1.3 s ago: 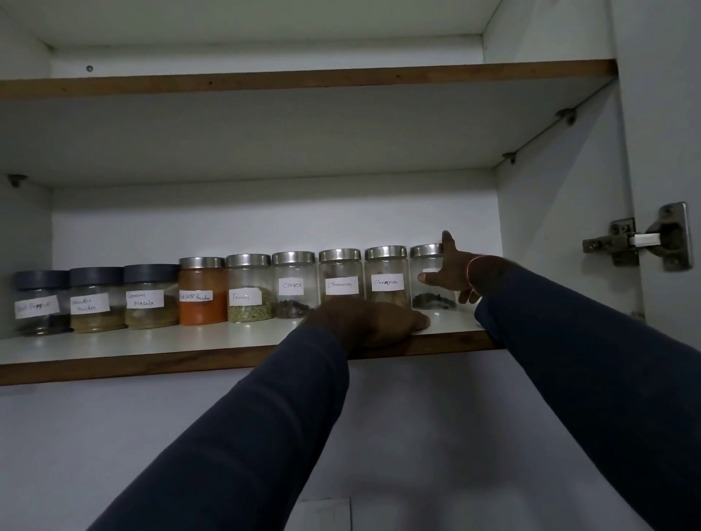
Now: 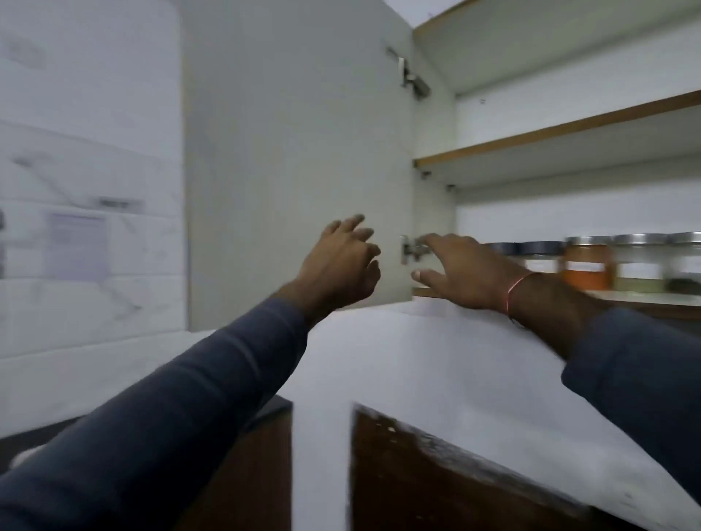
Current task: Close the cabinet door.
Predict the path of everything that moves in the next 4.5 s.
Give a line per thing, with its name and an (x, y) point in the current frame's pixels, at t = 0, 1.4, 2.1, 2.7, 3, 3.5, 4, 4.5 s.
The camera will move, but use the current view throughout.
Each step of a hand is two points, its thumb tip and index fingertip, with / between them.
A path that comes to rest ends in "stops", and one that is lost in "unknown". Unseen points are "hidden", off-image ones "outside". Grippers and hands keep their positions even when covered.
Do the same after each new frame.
wooden cabinet door with white inner face: (298, 159) (569, 141) (564, 152) (545, 154) stops
left hand: (370, 263)/(373, 253) outside/(682, 174) outside/(676, 198) outside unknown
right hand: (412, 270)/(418, 239) outside/(682, 193) (697, 183)/(679, 195) outside unknown

